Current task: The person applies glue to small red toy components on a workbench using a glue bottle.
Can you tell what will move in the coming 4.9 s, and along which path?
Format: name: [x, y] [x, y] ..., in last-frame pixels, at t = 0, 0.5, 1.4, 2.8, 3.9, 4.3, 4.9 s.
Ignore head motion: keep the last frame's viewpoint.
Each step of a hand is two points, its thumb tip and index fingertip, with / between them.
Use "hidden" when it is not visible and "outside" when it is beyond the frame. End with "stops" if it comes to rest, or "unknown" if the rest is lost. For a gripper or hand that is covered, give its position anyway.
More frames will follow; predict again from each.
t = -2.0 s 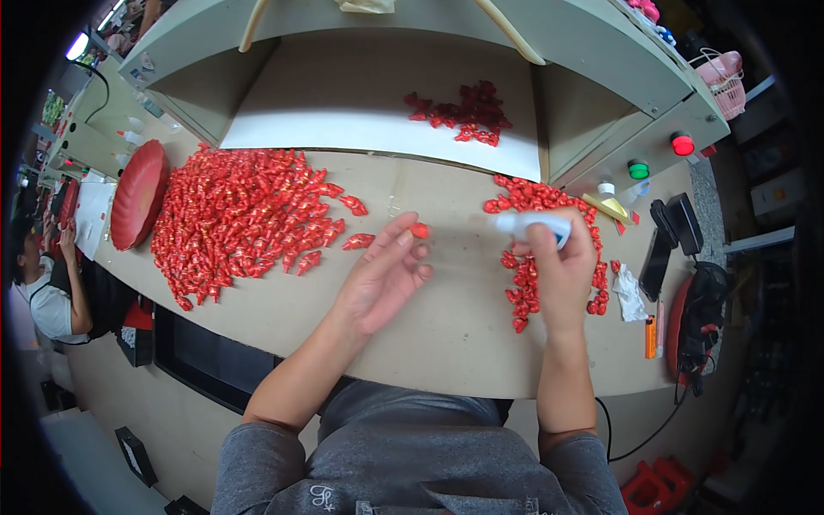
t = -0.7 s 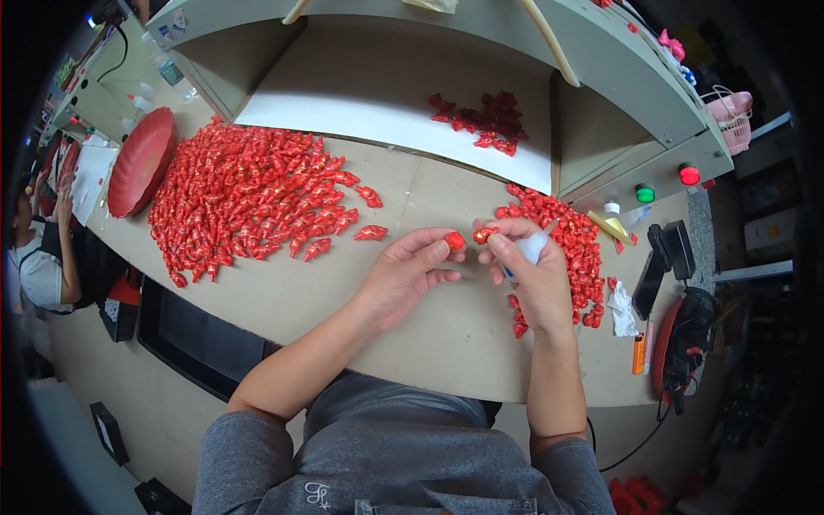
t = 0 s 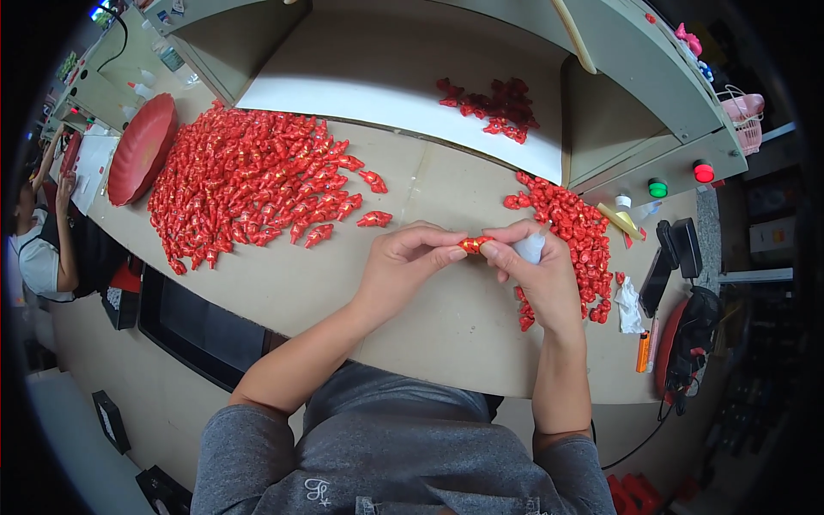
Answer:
small white glue bottle: [529, 248] [530, 260] [531, 259] [537, 253] [550, 238] [534, 252] [514, 259]
red toy body piece: hidden hidden hidden hidden [452, 187] [444, 228] [444, 238]
left hand: [455, 252]/[463, 241] [463, 265]/[469, 250] [464, 261]/[469, 246] [398, 213]/[392, 204] [440, 194]/[453, 183] [429, 227]/[446, 223] [431, 229]/[446, 239]
right hand: [488, 247]/[488, 241] [490, 260]/[493, 257] [493, 255]/[493, 253] [506, 235]/[501, 225] [569, 236]/[549, 228] [522, 253]/[531, 245] [491, 264]/[515, 249]

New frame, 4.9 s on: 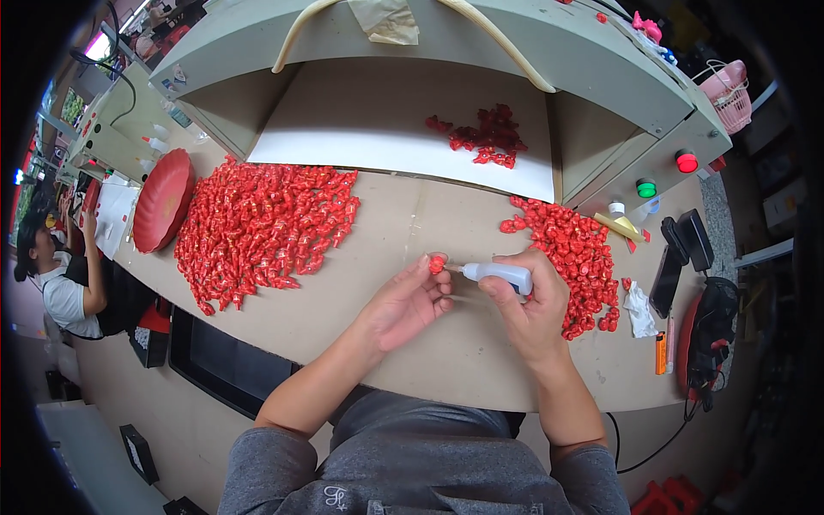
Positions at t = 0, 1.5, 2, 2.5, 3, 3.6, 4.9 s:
small white glue bottle: [500, 276] [503, 274] [515, 267] [549, 291] [528, 260] [502, 280] [515, 277]
red toy body piece: [436, 264] [438, 262] [435, 252] [408, 239] [443, 257] [449, 259] [459, 269]
small red and gold toy head: hidden hidden hidden hidden [485, 254] [465, 256] [471, 267]
left hand: [424, 256]/[438, 264] [423, 261]/[438, 255] [417, 255]/[429, 243] [392, 241]/[410, 238] [429, 262]/[445, 253] [432, 263]/[448, 254] [447, 276]/[454, 263]
right hand: [478, 283]/[500, 266] [475, 283]/[502, 264] [494, 270]/[515, 260] [534, 298]/[542, 285] [497, 250]/[488, 240] [470, 272]/[469, 257] [476, 274]/[476, 256]

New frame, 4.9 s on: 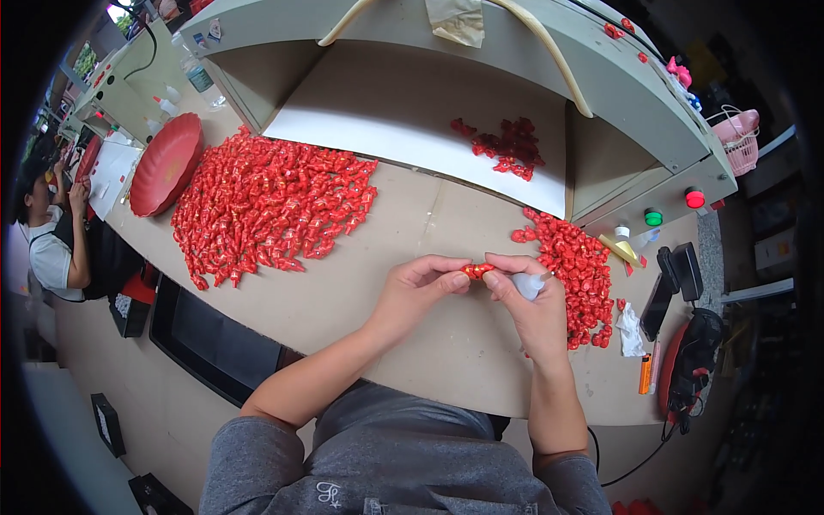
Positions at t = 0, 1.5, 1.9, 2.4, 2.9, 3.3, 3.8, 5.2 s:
small white glue bottle: [527, 285] [524, 288] [517, 284] [519, 284] [522, 283] [528, 281] [541, 266] [550, 261]
red toy body piece: [470, 270] [476, 284] [465, 280] [468, 281] [471, 274] [418, 265] hidden [354, 257]
small red and gold toy head: [485, 270] [487, 282] [478, 280] [480, 279] [482, 273] hidden hidden [366, 255]
left hand: [458, 276]/[466, 265] [465, 288]/[470, 277] [456, 286]/[462, 276] [458, 287]/[463, 275] [461, 281]/[465, 267] [419, 277]/[418, 261] [471, 159]/[467, 143] [459, 261]/[479, 243]
right hand: [490, 277]/[490, 259] [488, 284]/[488, 279] [480, 280]/[480, 272] [480, 281]/[482, 272] [485, 278]/[484, 270] [499, 263]/[490, 256] [511, 257]/[524, 237] [572, 256]/[549, 257]

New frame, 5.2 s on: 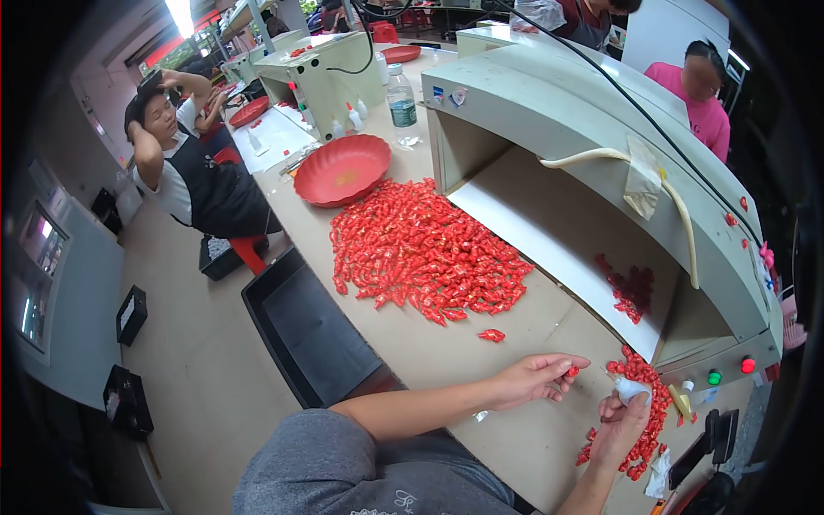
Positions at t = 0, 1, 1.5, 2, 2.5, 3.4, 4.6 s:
small white glue bottle: [631, 391] [606, 398] [606, 396] [608, 395] [613, 395] [613, 381] [619, 399]
red toy body piece: [572, 371] [565, 367] [565, 369] [566, 365] [566, 360] [565, 350] [574, 366]
left hand: [569, 370]/[586, 362] [559, 363]/[569, 368] [559, 362]/[570, 367] [558, 362]/[568, 357] [557, 360]/[565, 351] [555, 347]/[567, 345] [562, 362]/[573, 360]
right hand: [648, 392]/[631, 389] [594, 396]/[609, 393] [592, 392]/[607, 390] [594, 392]/[609, 391] [608, 390]/[617, 393] [598, 367]/[596, 358] [601, 380]/[603, 376]

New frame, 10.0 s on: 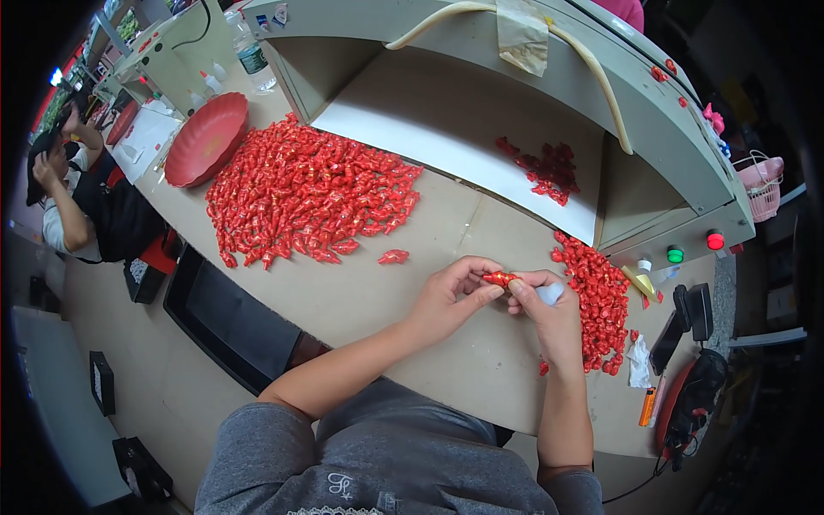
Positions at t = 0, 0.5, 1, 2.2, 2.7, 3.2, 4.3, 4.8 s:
small white glue bottle: [548, 294] [537, 292] [603, 294] [566, 282] [552, 289] [540, 292] [542, 289] [556, 285]
red toy body piece: [391, 257] [391, 257] [382, 242] hidden hidden hidden hidden hidden
small red and gold toy head: [403, 256] [403, 256] [396, 239] hidden hidden hidden hidden hidden
left hand: [493, 289]/[497, 270] [490, 287]/[491, 271] [392, 250]/[385, 231] [461, 258]/[483, 258] [465, 258]/[484, 262] [468, 265]/[486, 269] [466, 265]/[478, 255] [466, 264]/[473, 249]
right hand: [517, 282]/[514, 280] [513, 276]/[506, 280] [611, 259]/[584, 257] [584, 272]/[568, 278] [549, 286]/[553, 286] [522, 292]/[540, 285] [525, 288]/[543, 284] [545, 282]/[555, 285]

